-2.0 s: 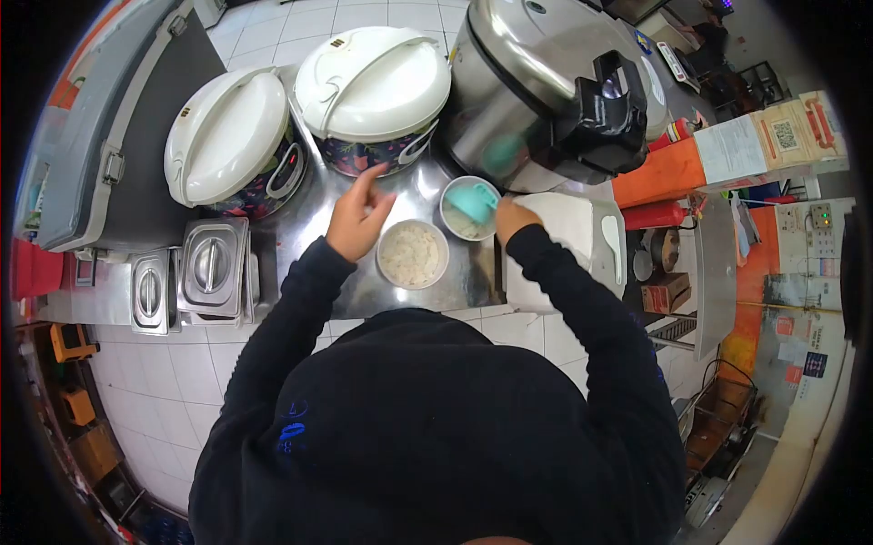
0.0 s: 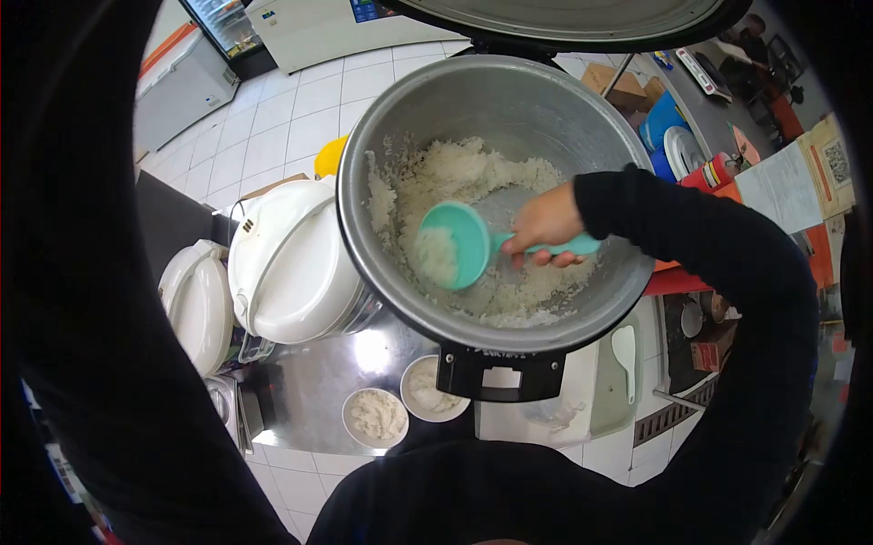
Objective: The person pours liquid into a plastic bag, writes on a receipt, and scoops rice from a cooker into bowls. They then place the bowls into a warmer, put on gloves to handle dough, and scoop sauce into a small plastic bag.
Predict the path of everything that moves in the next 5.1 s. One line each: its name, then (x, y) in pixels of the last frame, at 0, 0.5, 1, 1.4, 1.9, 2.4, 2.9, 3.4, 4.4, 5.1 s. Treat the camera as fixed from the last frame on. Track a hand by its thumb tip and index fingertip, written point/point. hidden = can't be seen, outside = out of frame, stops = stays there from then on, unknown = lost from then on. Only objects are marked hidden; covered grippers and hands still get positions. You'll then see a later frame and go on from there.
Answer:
blue paper rice bowl: (375, 417) (375, 417) (375, 417) (374, 416) (341, 467) outside outside outside outside outside
blue paper rice bowl: (432, 388) (432, 388) (432, 388) (432, 388) (432, 388) (427, 347) outside outside outside outside
teal rice scoop: hidden (468, 466) (461, 410) (471, 413) (536, 462) hidden hidden hidden hidden hidden
steel rice cooker lid: hidden (673, 243) (438, 257) (438, 257) (438, 257) (438, 257) hidden hidden hidden hidden

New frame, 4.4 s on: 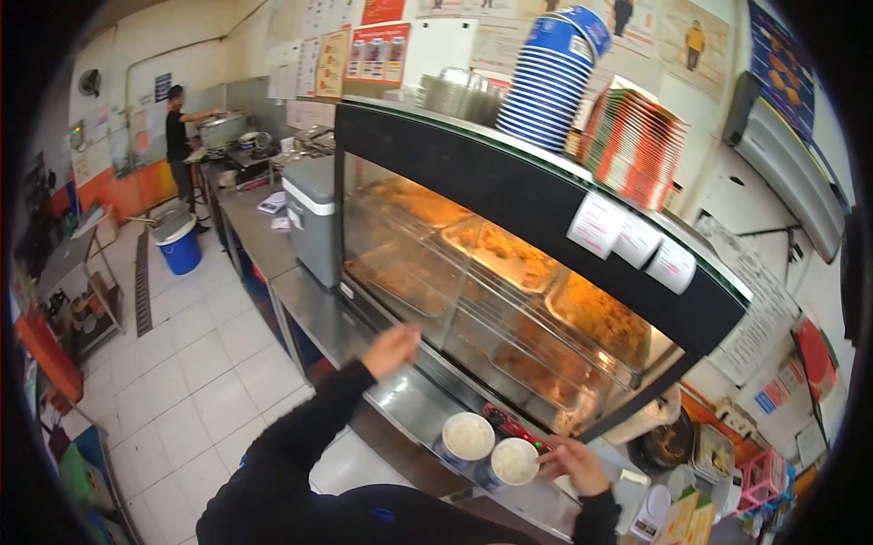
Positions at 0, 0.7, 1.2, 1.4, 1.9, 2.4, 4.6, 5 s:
stack of white bowl inserts: (405, 95) (425, 100) (363, 51) (322, 233) (349, 329) (381, 363) hidden (396, 94)
left hand: (415, 336)/(420, 333) (426, 91)/(436, 78) (339, 40)/(350, 37) (308, 229)/(322, 213) (353, 317)/(368, 309) (383, 364)/(413, 344) unknown
right hand: (561, 448)/(550, 438) (436, 305)/(461, 290) (394, 283)/(420, 269) (328, 258)/(347, 233) (360, 330)/(351, 329) (382, 370)/(376, 372) unknown

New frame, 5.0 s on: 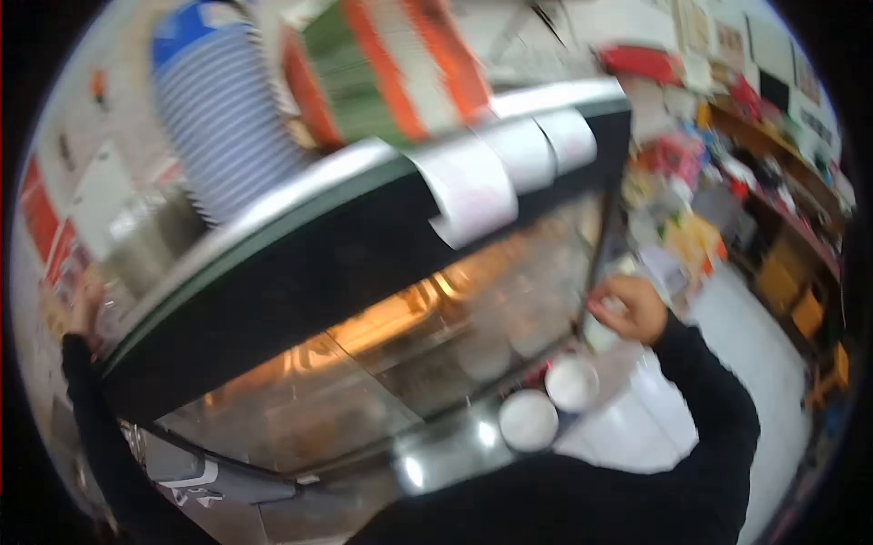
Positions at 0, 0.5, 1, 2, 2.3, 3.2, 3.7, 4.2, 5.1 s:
blue paper rice bowl: (528, 420) (528, 420) (557, 412) (705, 219) (715, 206) (715, 206) (715, 206) (715, 206) hidden
blue paper rice bowl: (572, 383) (565, 386) (690, 301) (716, 209) (716, 209) (716, 209) (716, 209) (716, 209) hidden
white divided bowl insert: (528, 418) (528, 418) (551, 410) (703, 220) (718, 201) (718, 201) (718, 201) (718, 201) hidden
white divided bowl insert: (572, 381) (566, 384) (688, 292) (716, 208) (716, 208) (716, 208) (716, 208) (716, 208) hidden
orange paper food box: hidden hidden hidden (712, 73) (712, 73) (714, 71) (737, 94) (758, 117) hidden
left hand: (76, 270)/(66, 261) (542, 448)/(533, 435) (574, 434)/(571, 426) (709, 233)/(706, 232) (735, 194)/(728, 187) (732, 90)/(725, 86) (725, 89)/(722, 82) (729, 109)/(725, 100) (704, 233)/(704, 234)
right hand: (593, 316)/(596, 307) (589, 404)/(584, 401) (706, 314)/(699, 301) (733, 162)/(733, 154) (724, 97)/(719, 83) (729, 83)/(727, 78) (714, 80)/(712, 74) (770, 124)/(769, 116) (666, 160)/(660, 158)

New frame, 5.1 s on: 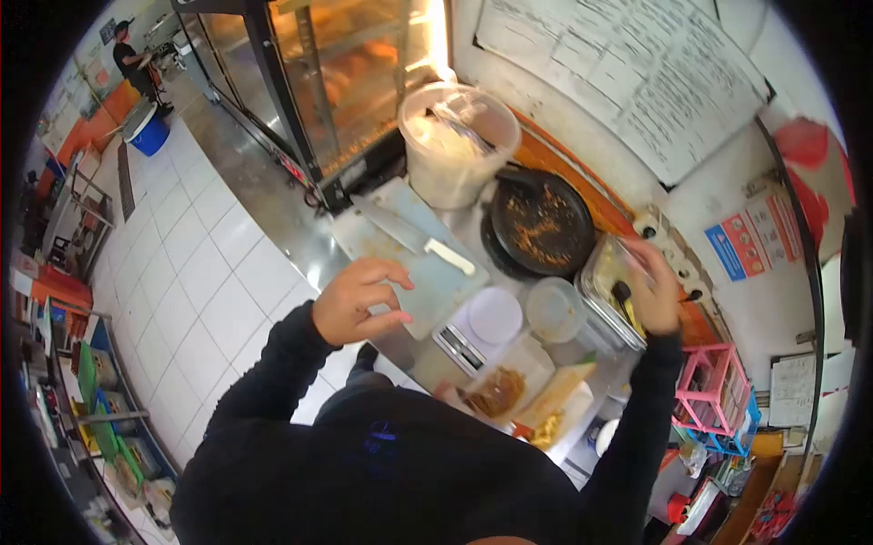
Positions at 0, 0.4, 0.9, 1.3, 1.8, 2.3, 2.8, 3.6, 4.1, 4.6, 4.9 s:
clear plastic glove: hidden (427, 88) (199, 223) (157, 197) (147, 164) (165, 90) (156, 47) (150, 41) (148, 38) (182, 104) (169, 84)
gray cooler lid: hidden hidden (179, 37) (179, 37) (179, 37) (179, 37) (194, 19) (189, 2) (205, 9) (224, 20) (224, 20)
paper-wrapped rice ball: hidden hidden hidden hidden hidden hidden hidden (285, 18) (168, 50) (202, 117) (205, 114)
left hand: (402, 317)/(391, 310) (217, 236)/(214, 234) (205, 224)/(201, 208) (162, 227)/(163, 208) (143, 181)/(139, 184) (149, 104)/(143, 103) (183, 42)/(180, 27) outside (165, 15)/(170, 10) (162, 54)/(161, 45) (177, 71)/(181, 66)
right hand: (629, 261)/(629, 246) (434, 104)/(443, 92) (229, 248)/(227, 218) (170, 218)/(169, 210) (169, 150)/(159, 154) (183, 72)/(170, 79) (164, 47)/(170, 50) (273, 9)/(280, 7) (156, 48)/(161, 37) (191, 106)/(198, 101) (174, 85)/(179, 85)

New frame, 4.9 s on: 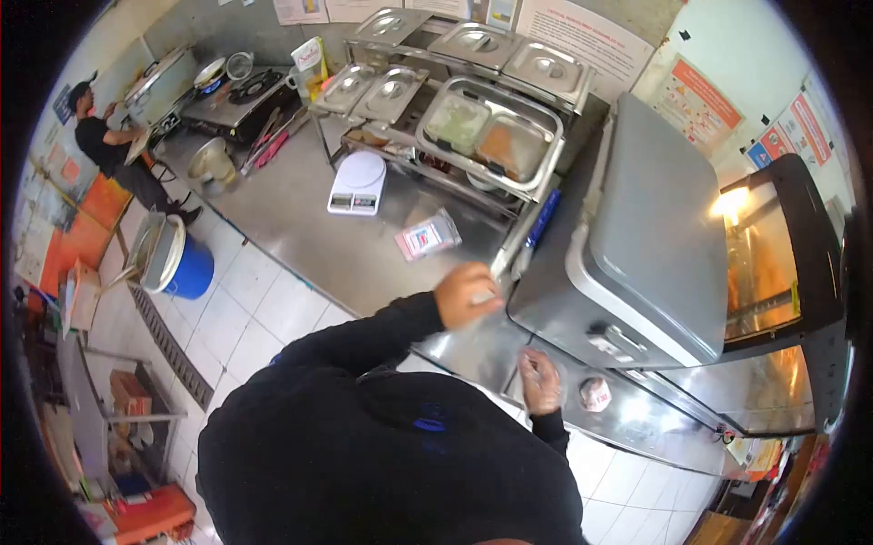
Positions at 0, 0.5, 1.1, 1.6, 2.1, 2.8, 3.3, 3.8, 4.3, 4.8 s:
clear plastic glove: (540, 381) (417, 214) (405, 211) stops
pack of plastic bags: (427, 237) (427, 237) (429, 246) (438, 250) (425, 249) (424, 242) (404, 246) stops
small clear plastic bag: hidden hidden hidden hidden (483, 259) (446, 221) (402, 216) (338, 193) (275, 177) (255, 145)
left hand: (492, 311)/(496, 292) (389, 219)/(376, 179) (400, 189)/(410, 168) (422, 255)/(430, 222) (404, 255)/(414, 226) (410, 246)/(414, 213) (380, 216)/(386, 222) (328, 192)/(326, 195) (270, 169)/(269, 170) (247, 164)/(261, 128)
right hand: (522, 364)/(526, 354) (406, 184)/(435, 179) (443, 224)/(456, 224) (447, 237)/(453, 236) (483, 235)/(480, 243) (457, 214)/(458, 213) (422, 209)/(420, 209) (351, 196)/(374, 178) (279, 177)/(280, 183) (255, 155)/(256, 145)

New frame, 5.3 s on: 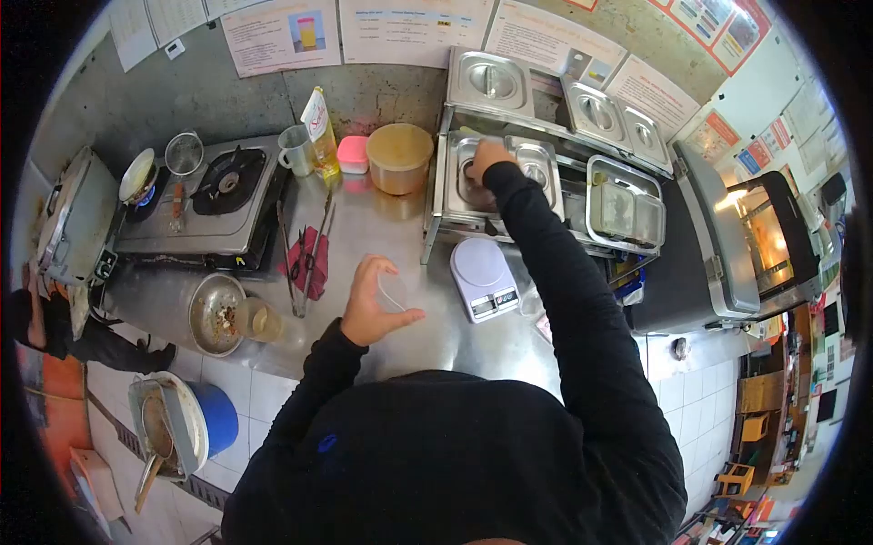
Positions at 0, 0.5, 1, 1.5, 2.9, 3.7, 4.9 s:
small clear plastic bag: (391, 290) (316, 291) (333, 297) (343, 301) (467, 156) (484, 153) (478, 192)
steel pan lid: (472, 174) (412, 318) stops
black sauce ladle: hidden (481, 208) (475, 195) (477, 178) (515, 178) (522, 127) hidden
left hand: (419, 311)/(394, 275) (346, 303)/(310, 256) (361, 310)/(328, 266) (375, 315)/(338, 268) (488, 171)/(455, 127) (507, 156)/(475, 131) (475, 183)/(468, 165)
right hand: (470, 164)/(481, 156) (409, 317)/(412, 308) (479, 195)/(487, 191) (501, 180)/(503, 182) (531, 197)/(531, 190) (560, 172)/(558, 162) (500, 187)/(506, 184)

